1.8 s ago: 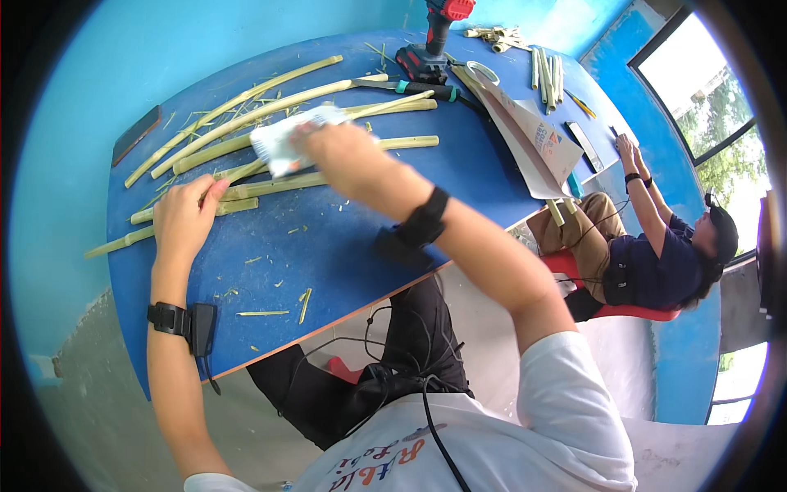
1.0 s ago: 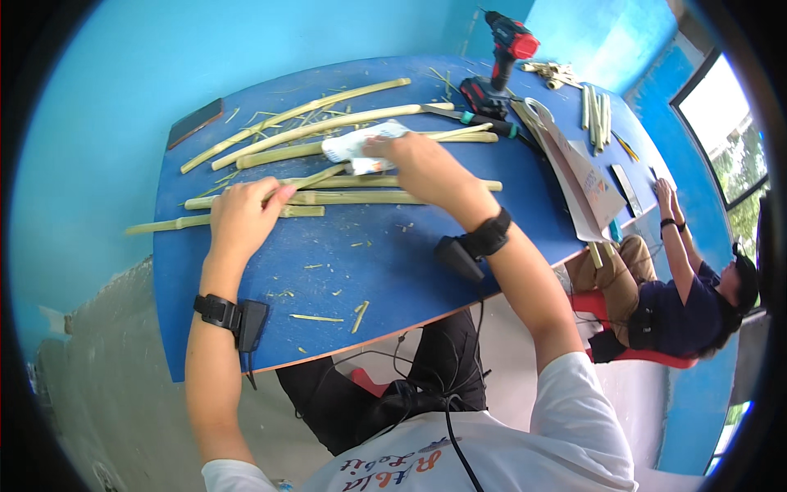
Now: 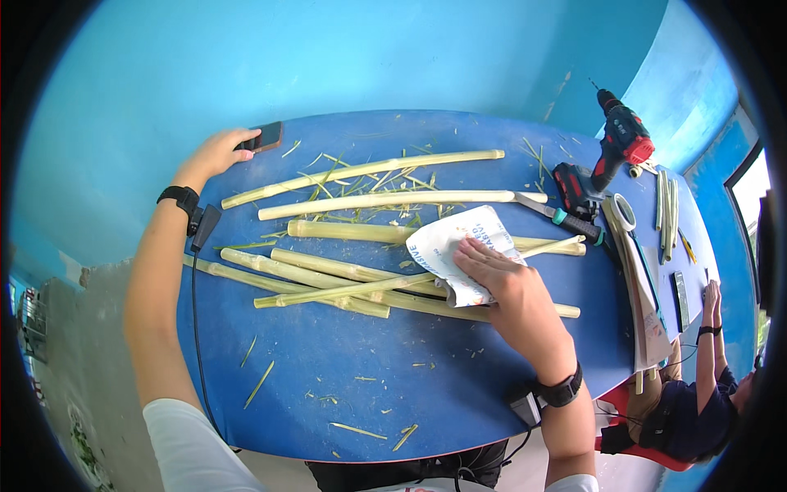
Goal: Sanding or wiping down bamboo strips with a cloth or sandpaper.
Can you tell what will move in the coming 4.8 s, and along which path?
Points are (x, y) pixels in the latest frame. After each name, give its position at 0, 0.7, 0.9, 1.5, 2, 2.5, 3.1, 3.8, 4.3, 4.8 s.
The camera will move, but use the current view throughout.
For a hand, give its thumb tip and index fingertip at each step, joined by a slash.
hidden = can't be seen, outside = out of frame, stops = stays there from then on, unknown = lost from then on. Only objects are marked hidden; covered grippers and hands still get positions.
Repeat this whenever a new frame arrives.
white printed sandpaper sheet: (460, 252) (455, 240) (456, 230) (457, 226) (482, 220) (487, 220) (488, 215) (399, 224) stops
thin green bamboo stick: (416, 279) (416, 279) (416, 279) (417, 267) (447, 263) (448, 262) (464, 260) (455, 242) (452, 246) (449, 245)
left hand: (250, 157)/(260, 132) (248, 175)/(245, 145) (317, 240)/(312, 220) (367, 266)/(364, 253) (365, 260)/(355, 251) (360, 257)/(352, 249) (349, 253)/(344, 243) (318, 252)/(311, 238) stops
right hand: (489, 292)/(466, 259) (488, 278)/(461, 247) (490, 268)/(462, 240) (494, 256)/(464, 232) (513, 252)/(486, 226) (509, 246)/(487, 225) (512, 241)/(498, 226) (435, 256)/(421, 236) (433, 257)/(425, 239) (443, 253)/(432, 232)

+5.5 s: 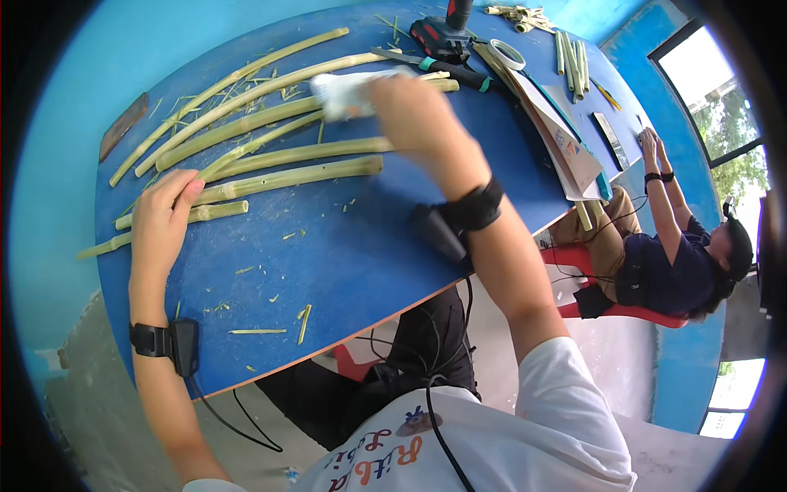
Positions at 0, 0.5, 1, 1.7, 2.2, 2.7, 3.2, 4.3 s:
white printed sandpaper sheet: (353, 95) (319, 106) (307, 114) (364, 81) (347, 92) (285, 130) (295, 119) (430, 19)
thin green bamboo stick: (301, 121) (286, 127) (286, 125) (302, 118) (299, 123) (301, 127) (298, 125) (257, 116)
left hand: (204, 182)/(197, 178) (199, 181)/(192, 177) (197, 178)/(191, 175) (197, 184)/(188, 180) (206, 183)/(196, 177) (208, 184)/(196, 177) (208, 183)/(197, 178) (175, 182)/(168, 178)
right hand: (385, 116)/(371, 99) (369, 122)/(345, 103) (347, 125)/(331, 108) (400, 101)/(393, 95) (378, 114)/(364, 102) (335, 135)/(318, 123) (356, 132)/(320, 113) (428, 35)/(428, 34)

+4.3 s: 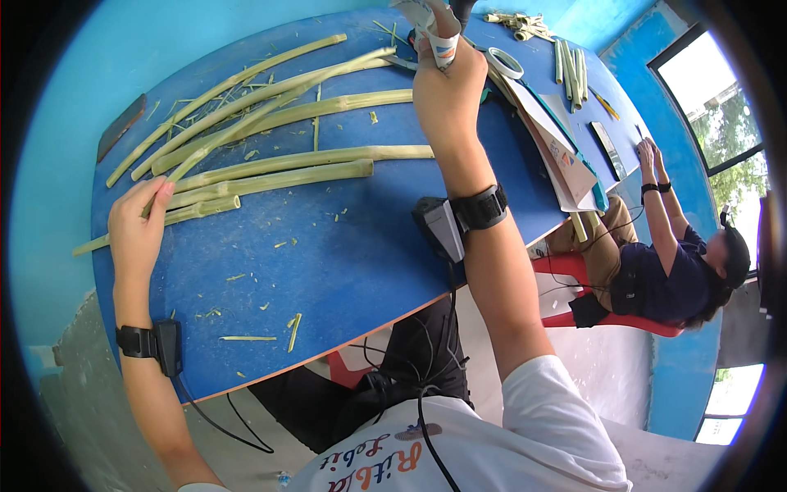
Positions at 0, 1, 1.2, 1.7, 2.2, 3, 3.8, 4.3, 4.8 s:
white printed sandpaper sheet: (428, 25) (420, 23) (407, 27) (314, 57) (284, 80) (250, 44) (324, 87) (413, 41) (316, 120)
thin green bamboo stick: (252, 119) (195, 89) (196, 89) (227, 98) (191, 103) (271, 32) (299, 79) (274, 121) (259, 154)
left hand: (169, 184)/(162, 179) (148, 172)/(144, 168) (148, 169)/(147, 162) (148, 157)/(145, 148) (119, 127)/(118, 106) (234, 160)/(237, 176) (243, 166)/(241, 196) (218, 187)/(213, 194) (216, 192)/(200, 212)
right hand: (426, 40)/(425, 40) (428, 59)/(423, 18) (420, 67)/(411, 27) (377, 94)/(329, 48) (312, 96)/(293, 76) (266, 44)/(260, 36) (351, 70)/(340, 67) (428, 67)/(418, 44) (345, 141)/(303, 120)

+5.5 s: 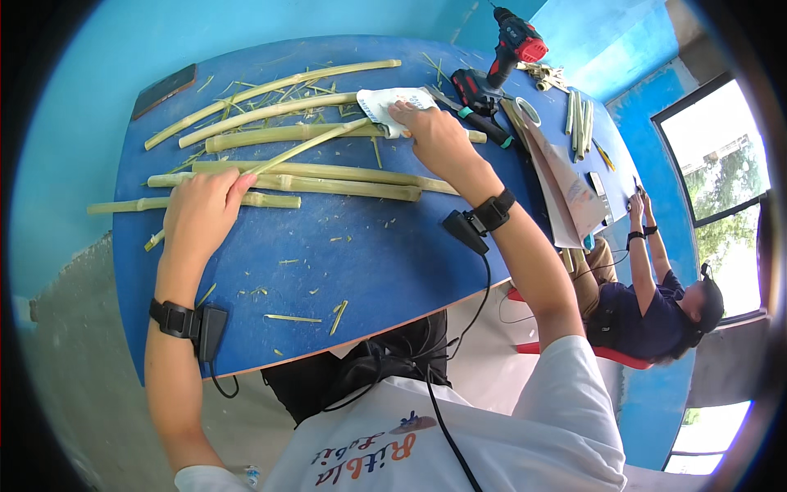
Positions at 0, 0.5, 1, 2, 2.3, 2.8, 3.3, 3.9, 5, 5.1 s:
white printed sandpaper sheet: (393, 109) (398, 105) (376, 119) (310, 141) (340, 129) (332, 127) (315, 150) (391, 116) (430, 72) (427, 75)
thin green bamboo stick: (299, 150) (301, 145) (297, 146) (287, 154) (286, 151) (285, 153) (284, 161) (290, 154) (293, 144) (293, 144)
left hand: (254, 175)/(229, 194) (253, 172)/(228, 191) (246, 173)/(228, 188) (248, 172)/(222, 193) (245, 172)/(220, 195) (235, 183)/(213, 198) (238, 178)/(215, 194) (244, 180)/(220, 194) (233, 171)/(225, 154) (297, 157)/(289, 132)
right hand: (414, 130)/(389, 107) (415, 128)/(395, 107) (386, 141)/(367, 120) (325, 160)/(298, 140) (358, 152)/(342, 134) (364, 152)/(345, 135) (330, 169)/(316, 160) (433, 133)/(407, 110) (438, 109)/(437, 69) (436, 109)/(437, 72)

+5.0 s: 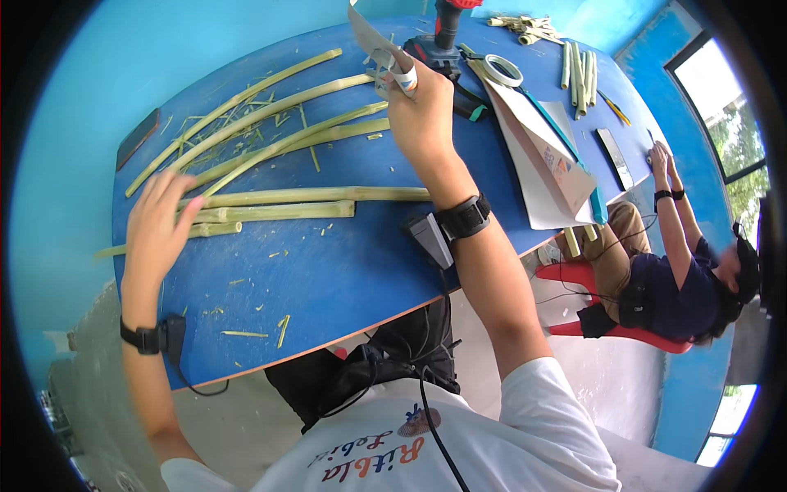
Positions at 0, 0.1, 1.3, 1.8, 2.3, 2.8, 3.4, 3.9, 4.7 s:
white printed sandpaper sheet: (381, 52) (379, 55) (395, 60) (375, 73) (360, 81) (358, 97) (360, 109) (398, 238) (435, 198)
thin green bamboo stick: (252, 161) (252, 161) (231, 192) (226, 183) (226, 183) (219, 170) (239, 207) (293, 257) (292, 252)
left hand: (205, 198)/(196, 184) (260, 172)/(251, 149) (263, 178)/(257, 171) (247, 175)/(232, 174) (249, 176)/(235, 171) (233, 165)/(225, 168) (274, 207)/(268, 199) (310, 265)/(312, 245) (305, 248)/(316, 219)
right hand: (400, 89)/(389, 47) (398, 89)/(388, 50) (409, 85)/(402, 54) (410, 109)/(376, 61) (383, 98)/(363, 65) (374, 95)/(364, 80) (424, 135)/(370, 88) (396, 274)/(373, 234) (450, 236)/(417, 194)

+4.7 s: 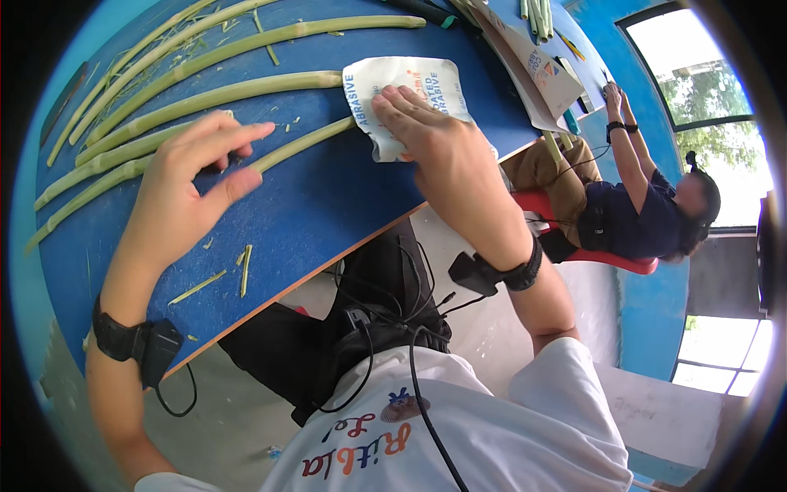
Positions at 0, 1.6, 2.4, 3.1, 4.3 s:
white printed sandpaper sheet: (406, 105) (433, 94) (346, 150) (415, 113) (350, 145)
thin green bamboo stick: (240, 176) (241, 178) (240, 199) (249, 190) (243, 204)
left hand: (254, 171)/(267, 133) (232, 164)/(225, 155) (258, 206)/(237, 190) (272, 188)/(258, 177) (289, 189)/(271, 178)
right hand: (423, 147)/(385, 100) (465, 143)/(427, 88) (357, 188)/(321, 137) (420, 151)/(384, 106) (357, 199)/(324, 153)

